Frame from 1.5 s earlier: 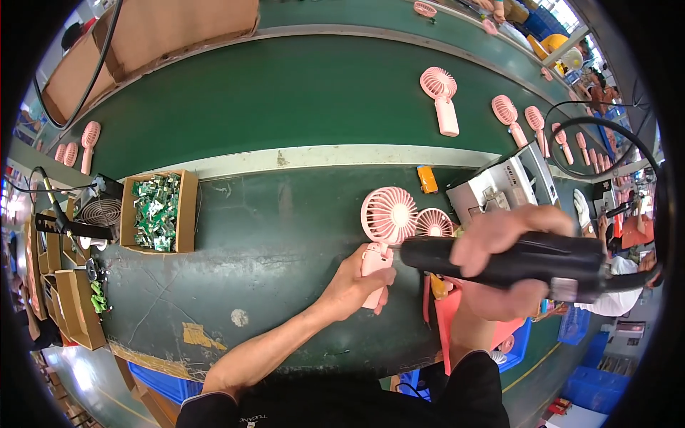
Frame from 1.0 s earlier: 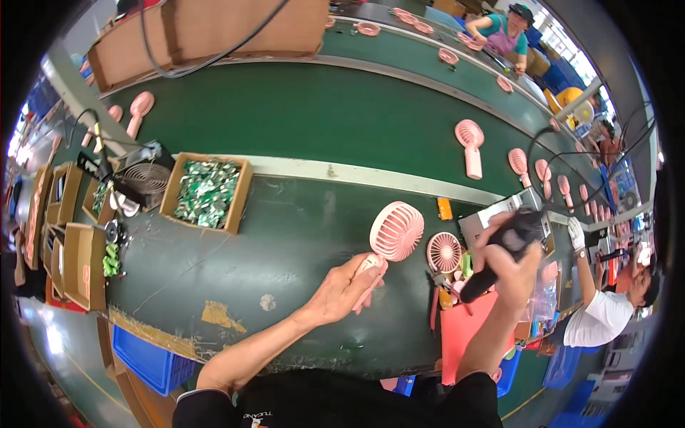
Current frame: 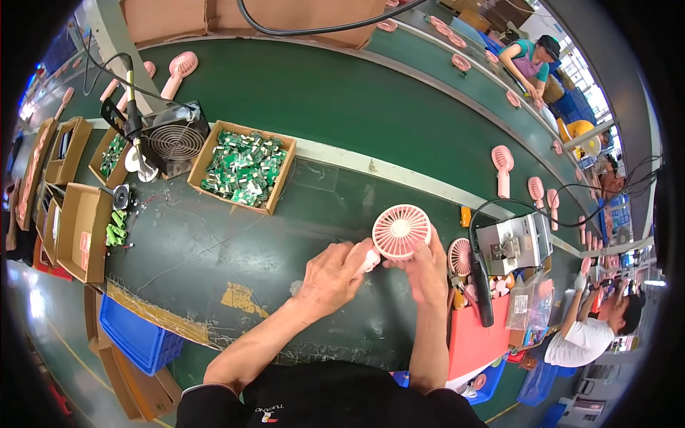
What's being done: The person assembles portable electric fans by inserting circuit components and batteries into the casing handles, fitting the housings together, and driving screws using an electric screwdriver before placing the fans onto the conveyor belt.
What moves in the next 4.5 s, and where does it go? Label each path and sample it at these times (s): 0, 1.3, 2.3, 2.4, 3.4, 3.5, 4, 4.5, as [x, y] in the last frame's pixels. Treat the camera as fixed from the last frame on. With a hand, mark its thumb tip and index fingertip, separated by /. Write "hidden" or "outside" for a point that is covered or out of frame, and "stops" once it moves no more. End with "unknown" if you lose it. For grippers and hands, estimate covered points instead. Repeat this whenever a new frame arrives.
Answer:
pink handheld fan: [392, 241] [393, 232] [424, 230] [423, 231] [434, 222] [435, 223] [430, 218] [408, 258]
left hand: [359, 268]/[370, 247] [373, 286]/[371, 278] [374, 296]/[377, 289] [374, 296]/[377, 289] [356, 342]/[363, 337] [356, 342]/[361, 337] [349, 341]/[358, 334] [356, 347]/[358, 339]
right hand: [414, 239]/[411, 218] [385, 253]/[374, 236] [400, 256]/[394, 243] [400, 256]/[394, 243] [416, 231]/[408, 224] [416, 231]/[408, 224] [410, 229]/[404, 219] [421, 231]/[414, 221]

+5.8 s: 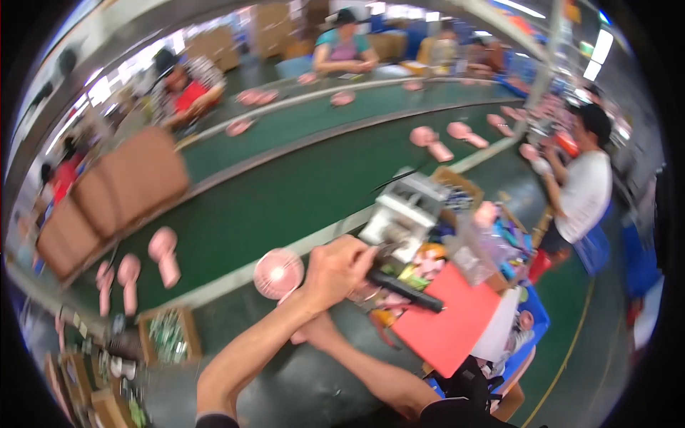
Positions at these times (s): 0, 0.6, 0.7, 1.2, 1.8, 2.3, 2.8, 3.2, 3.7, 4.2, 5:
pink handheld fan: [281, 285] [293, 291] [294, 288] [277, 192] [284, 193] stops
pink handheld fan: [128, 281] [128, 281] [128, 281] [128, 281] [128, 281] [128, 281] [128, 281] [141, 263] [194, 236] [314, 301] [322, 295]
black electric screwdriver: [405, 290] [405, 290] [405, 290] hidden hidden hidden [398, 259] [401, 201] [421, 195] [408, 189] [316, 257]
left hand: [377, 255]/[372, 255] [251, 423]/outside [249, 426]/outside [247, 421]/[248, 426] [243, 422]/[245, 427] [250, 421]/outside [209, 344]/[206, 346] [179, 277]/[171, 274] [204, 252]/[202, 251] [330, 326]/[324, 314] [342, 326]/[338, 307]
right hand: [288, 316]/[290, 309] [308, 302]/[302, 296] [307, 297]/[302, 293] [283, 194]/[285, 197] [379, 245]/[383, 219] [384, 277]/[377, 261] [417, 225]/[391, 215] [458, 184]/[410, 163] [440, 186]/[418, 160] [394, 185]/[400, 171] [350, 286]/[329, 230]

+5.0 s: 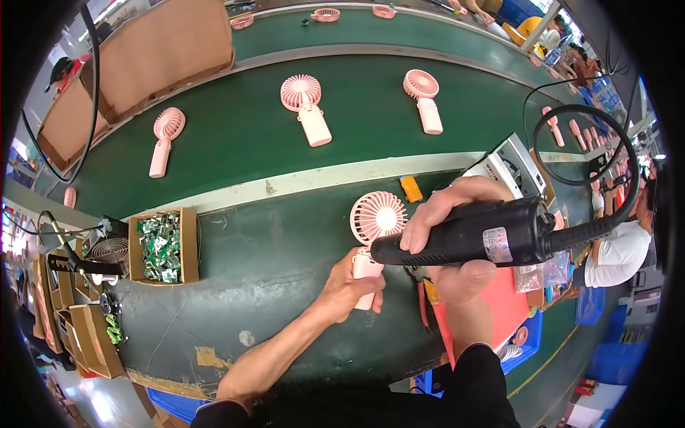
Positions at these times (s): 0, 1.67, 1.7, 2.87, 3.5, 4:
pink handheld fan: [374, 242] [397, 246] [396, 245] [368, 233] [360, 236] [313, 256]
black electric screwdriver: [471, 235] [517, 202] [530, 202] [486, 204] [444, 203] [432, 222]
left hand: [380, 284]/[380, 257] [374, 285]/[374, 263] [375, 284]/[374, 262] [371, 273]/[367, 257] [373, 275]/[369, 259] [382, 275]/[378, 252]
right hand: [491, 295]/[457, 179] [445, 214]/[469, 170] [477, 200]/[494, 164] [462, 211]/[466, 152] [411, 210]/[425, 162] [436, 220]/[431, 176]

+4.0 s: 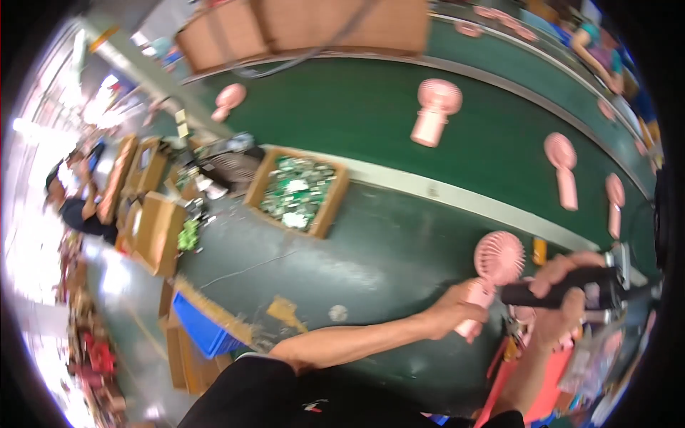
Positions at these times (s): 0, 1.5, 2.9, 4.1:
pink handheld fan: [489, 278] [480, 120] [553, 159] [553, 159]
pink handheld fan: [435, 109] [435, 109] [508, 281] [508, 283]
black electric screwdriver: [562, 290] [643, 314] [584, 303] [541, 284]
left hand: [484, 314]/[489, 292] [455, 124]/[441, 121] [483, 320]/[483, 301] [463, 314]/[470, 297]

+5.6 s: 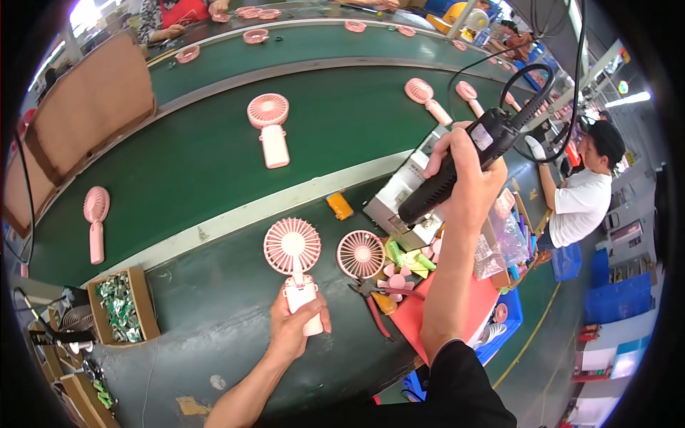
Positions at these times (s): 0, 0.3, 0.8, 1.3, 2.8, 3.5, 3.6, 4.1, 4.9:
pink handheld fan: [296, 271] [301, 269] [302, 268] [320, 259] [250, 132] [282, 122] stops
black electric screwdriver: [460, 166] [405, 200] [372, 227] [357, 238] [393, 235] [385, 248] [348, 247] [439, 273] [448, 290]
left hand: [319, 303]/[311, 282] [322, 300]/[316, 281] [323, 299]/[316, 282] [334, 295]/[325, 275] [252, 172]/[236, 151] [234, 406]/[213, 400] [230, 411]/[210, 405] [220, 416]/[206, 409] [216, 417]/[206, 409]
right hand: [457, 131]/[451, 129] [423, 176]/[402, 144] [362, 234]/[358, 179] [351, 229]/[353, 182] [451, 196]/[415, 152] [349, 187]/[338, 178] [315, 227]/[316, 206] [423, 289]/[445, 263] [322, 386]/[336, 369]

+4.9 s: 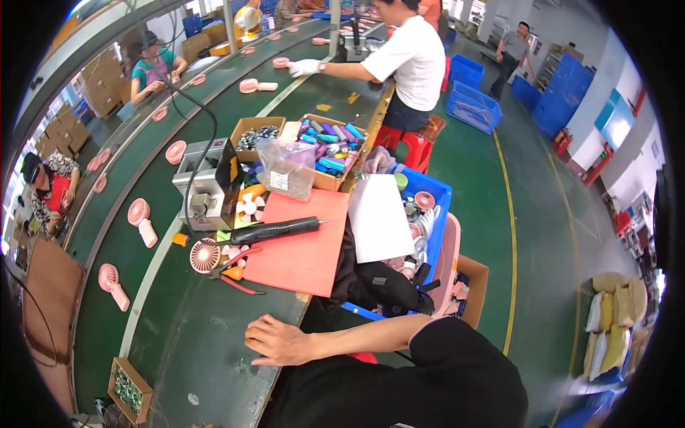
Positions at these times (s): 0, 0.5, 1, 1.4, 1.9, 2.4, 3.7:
left hand: outside outside/[220, 423] outside/[236, 424] [262, 426]/[246, 412] outside outside outside
right hand: [260, 364]/[251, 343] [260, 362]/[253, 343] [276, 361]/[263, 342] [291, 346]/[268, 328] [250, 330]/[250, 316] outside/[234, 420] outside

